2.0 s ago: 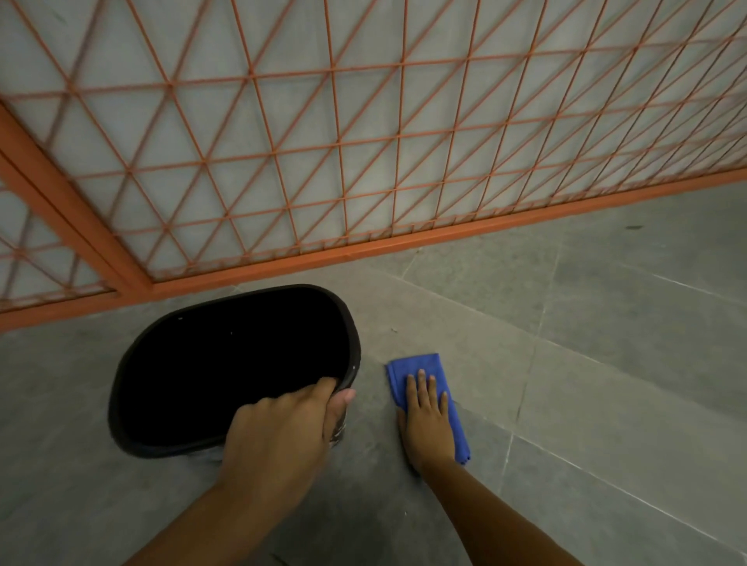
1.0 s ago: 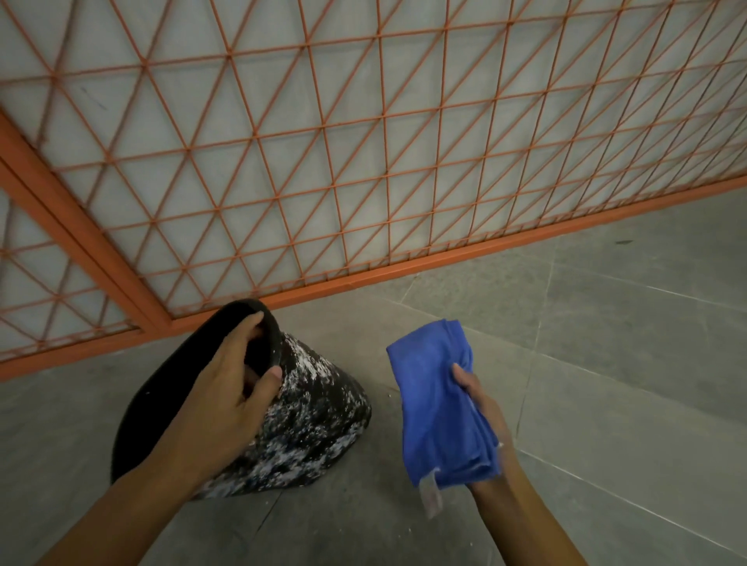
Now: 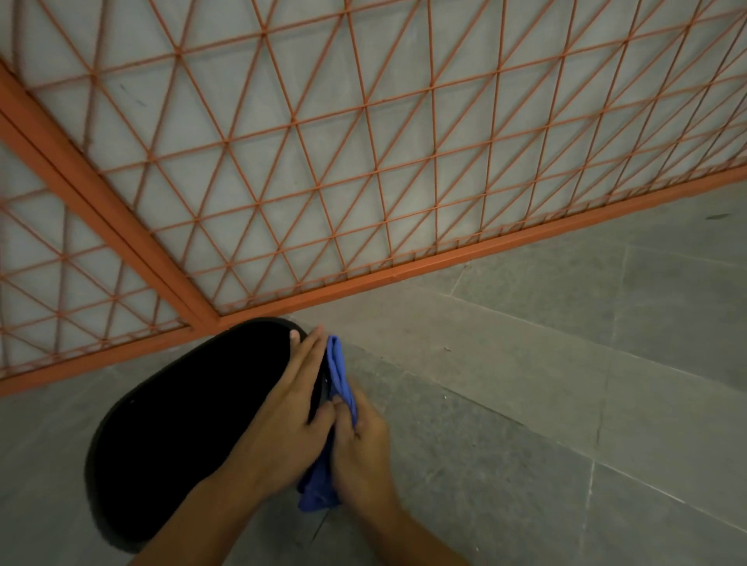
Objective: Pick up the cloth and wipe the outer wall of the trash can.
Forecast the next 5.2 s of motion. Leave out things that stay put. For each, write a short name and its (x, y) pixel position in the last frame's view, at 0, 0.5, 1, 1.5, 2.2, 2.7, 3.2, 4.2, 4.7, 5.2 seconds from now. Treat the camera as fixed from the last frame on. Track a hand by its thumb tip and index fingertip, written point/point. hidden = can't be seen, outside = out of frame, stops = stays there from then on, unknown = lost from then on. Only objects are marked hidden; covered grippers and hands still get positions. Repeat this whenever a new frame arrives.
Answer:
black trash can: (210, 426) (261, 419) (271, 423) (256, 434) (261, 430) (257, 441) (261, 432) (268, 426) stops
blue cloth: (331, 426) (360, 421) (298, 401) (293, 406) (305, 413) (290, 431) (291, 423) (295, 420) (322, 422) (309, 429)
left hand: (330, 391)/(328, 324) (353, 385)/(344, 307) (277, 382)/(274, 308) (257, 370)/(252, 304) (269, 378)/(268, 308) (271, 390)/(265, 314) (272, 373)/(267, 306) (277, 367)/(277, 302) (270, 373)/(270, 302) (274, 377)/(274, 307)
right hand: (332, 395)/(322, 370) (359, 394)/(350, 356) (263, 415)/(279, 350) (297, 387)/(309, 335) (293, 386)/(298, 338) (277, 405)/(283, 357) (292, 388)/(296, 347) (305, 392)/(299, 348) (332, 395)/(328, 352) (307, 415)/(302, 367)

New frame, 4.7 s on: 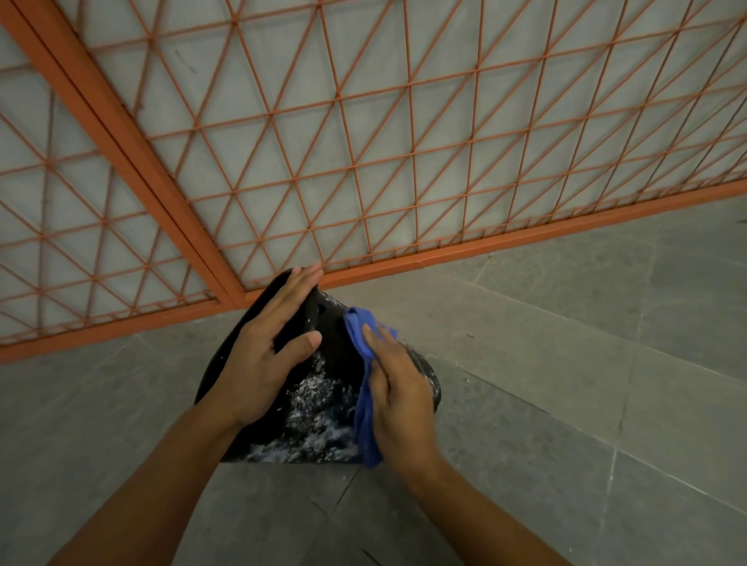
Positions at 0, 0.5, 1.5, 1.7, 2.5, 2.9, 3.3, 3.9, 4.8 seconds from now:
black trash can: (317, 383) (317, 384) (321, 385) (318, 386) (322, 386) (331, 390) (322, 394) (324, 389) (325, 386)
blue cloth: (365, 385) (356, 388) (378, 391) (351, 394) (343, 385) (376, 394) (368, 395) (369, 399) (415, 422)
left hand: (324, 330)/(324, 265) (328, 335)/(326, 270) (314, 330)/(313, 271) (317, 329)/(315, 270) (332, 335)/(327, 271) (335, 347)/(331, 280) (317, 350)/(318, 287) (317, 333)/(311, 272) (316, 338)/(313, 276)
right hand: (374, 361)/(372, 319) (353, 376)/(351, 329) (384, 371)/(378, 333) (361, 377)/(354, 337) (362, 367)/(360, 321) (390, 374)/(379, 331) (381, 370)/(374, 332) (383, 379)/(378, 343) (419, 405)/(414, 368)

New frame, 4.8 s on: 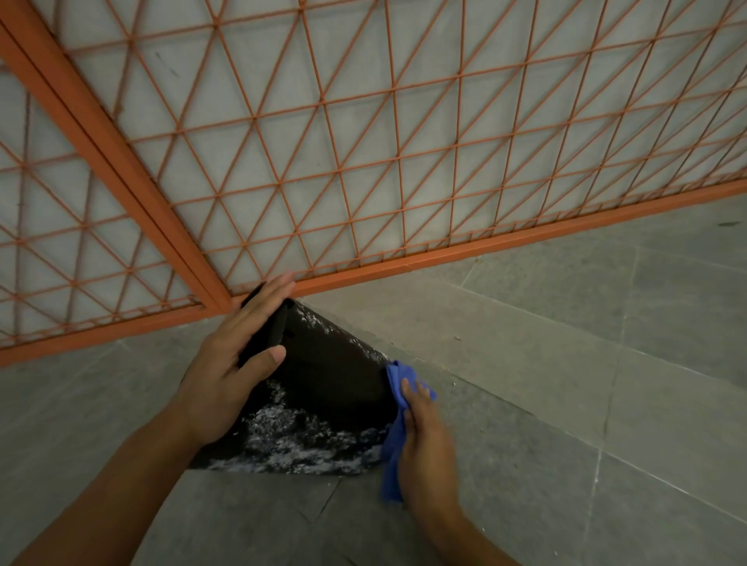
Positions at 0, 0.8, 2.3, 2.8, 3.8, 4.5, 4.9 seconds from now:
black trash can: (303, 391) (298, 394) (287, 399) (297, 396) stops
blue cloth: (398, 426) (395, 434) (319, 387) (337, 394) (353, 402) (343, 400) (342, 416)
left hand: (293, 342)/(292, 279) (290, 337)/(296, 272) (269, 342)/(276, 280) (304, 351)/(299, 282) (317, 343)/(312, 275) (299, 351)/(295, 281) (305, 353)/(297, 281)
right hand: (403, 410)/(398, 371) (390, 406)/(394, 376) (319, 365)/(317, 324) (339, 348)/(326, 318) (352, 354)/(338, 322) (339, 353)/(324, 319) (340, 375)/(335, 334)

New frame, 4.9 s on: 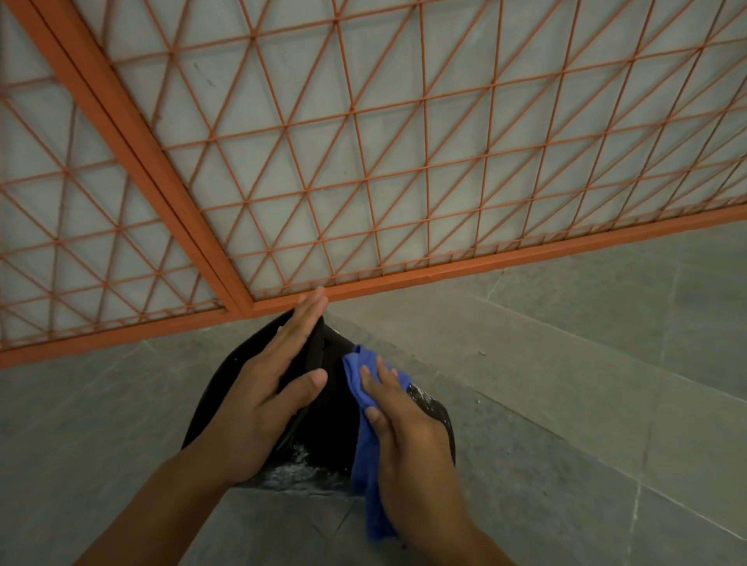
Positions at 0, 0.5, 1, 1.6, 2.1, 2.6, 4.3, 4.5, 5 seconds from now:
black trash can: (324, 418) (319, 411) (316, 411) (306, 413) (315, 413) (332, 414) (317, 409) stops
blue cloth: (368, 434) (359, 433) (397, 435) (334, 442) (368, 424) (418, 452) (357, 449) (385, 431) (386, 427)
left hand: (335, 368)/(326, 291) (313, 353)/(314, 286) (303, 359)/(307, 290) (308, 356)/(315, 289) (291, 360)/(295, 289) (309, 363)/(318, 294) (283, 346)/(292, 283) (290, 353)/(297, 286) (277, 352)/(284, 289)
right hand: (366, 390)/(361, 347) (362, 393)/(349, 350) (399, 392)/(389, 357) (342, 390)/(335, 345) (377, 374)/(367, 340) (419, 413)/(411, 375) (363, 424)/(360, 371) (398, 371)/(393, 342) (398, 376)/(391, 351)

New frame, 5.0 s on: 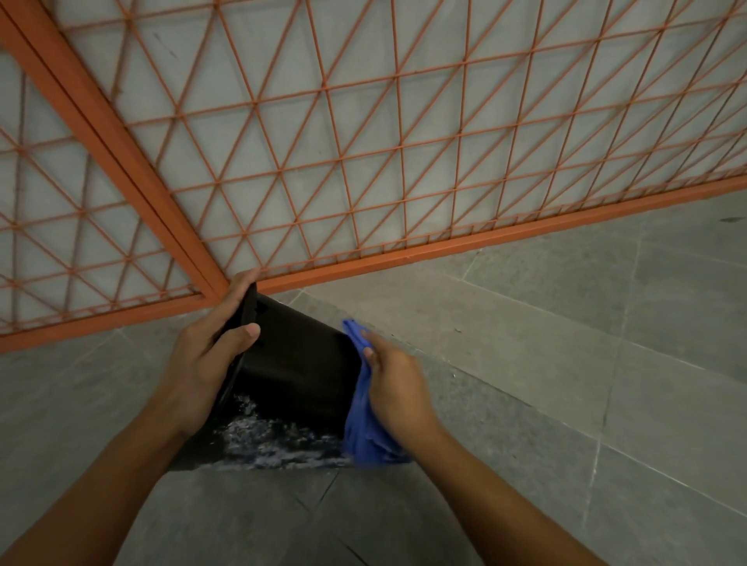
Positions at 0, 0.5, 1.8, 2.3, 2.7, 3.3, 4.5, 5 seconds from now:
black trash can: (289, 385) (295, 384) (282, 386) (282, 392) (282, 395) (285, 395) (288, 400) (285, 439)
blue cloth: (363, 399) (328, 390) (307, 412) (316, 400) (307, 396) (320, 396) (322, 402) (310, 424)
left hand: (251, 326)/(257, 266) (283, 334)/(285, 268) (258, 339)/(268, 277) (273, 353)/(273, 280) (288, 353)/(285, 277) (278, 353)/(282, 280) (264, 354)/(287, 295) (277, 388)/(277, 304)
right hand: (374, 351)/(367, 327) (336, 330)/(325, 301) (313, 370)/(301, 326) (319, 345)/(303, 312) (305, 370)/(299, 315) (323, 353)/(304, 319) (322, 373)/(308, 329) (321, 398)/(303, 349)

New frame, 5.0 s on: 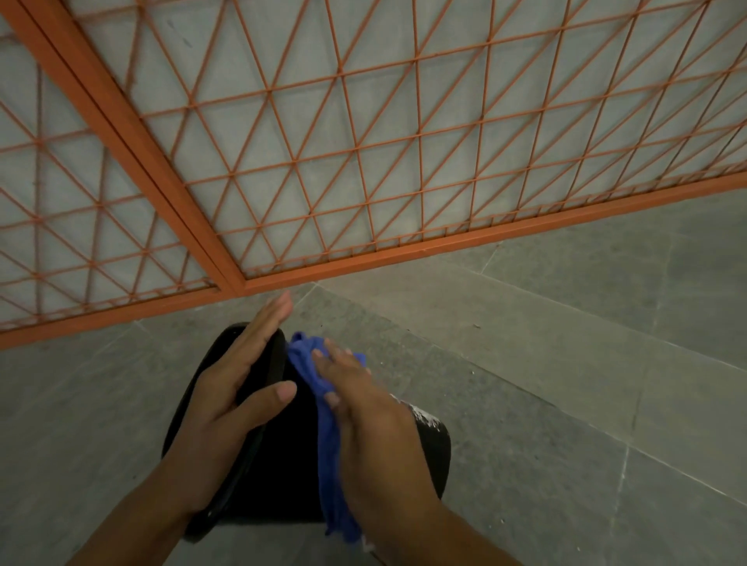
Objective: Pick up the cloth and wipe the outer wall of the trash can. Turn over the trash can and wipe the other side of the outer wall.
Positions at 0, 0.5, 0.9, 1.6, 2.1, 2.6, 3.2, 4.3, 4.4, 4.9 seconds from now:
black trash can: (301, 441) (298, 439) (303, 429) (304, 425) (305, 425) (313, 425) (309, 422) (357, 446) (363, 450) (385, 438)
blue cloth: (327, 426) (341, 444) (347, 441) (384, 442) (393, 443) (417, 445) (432, 489) (499, 545) (516, 546) (418, 484)
left hand: (293, 389)/(293, 299) (293, 374)/(293, 299) (277, 358)/(278, 288) (268, 351)/(275, 290) (259, 355)/(262, 290) (262, 354)/(267, 286) (254, 349)/(263, 300) (401, 441)/(363, 325) (417, 453)/(377, 331) (423, 403)/(391, 320)
right hand: (339, 398)/(319, 347) (341, 417)/(327, 362) (344, 423)/(332, 371) (383, 404)/(374, 362) (399, 386)/(387, 356) (422, 388)/(409, 368) (443, 417)/(424, 418) (502, 485)/(488, 493) (522, 482)/(502, 474) (430, 472)/(421, 412)

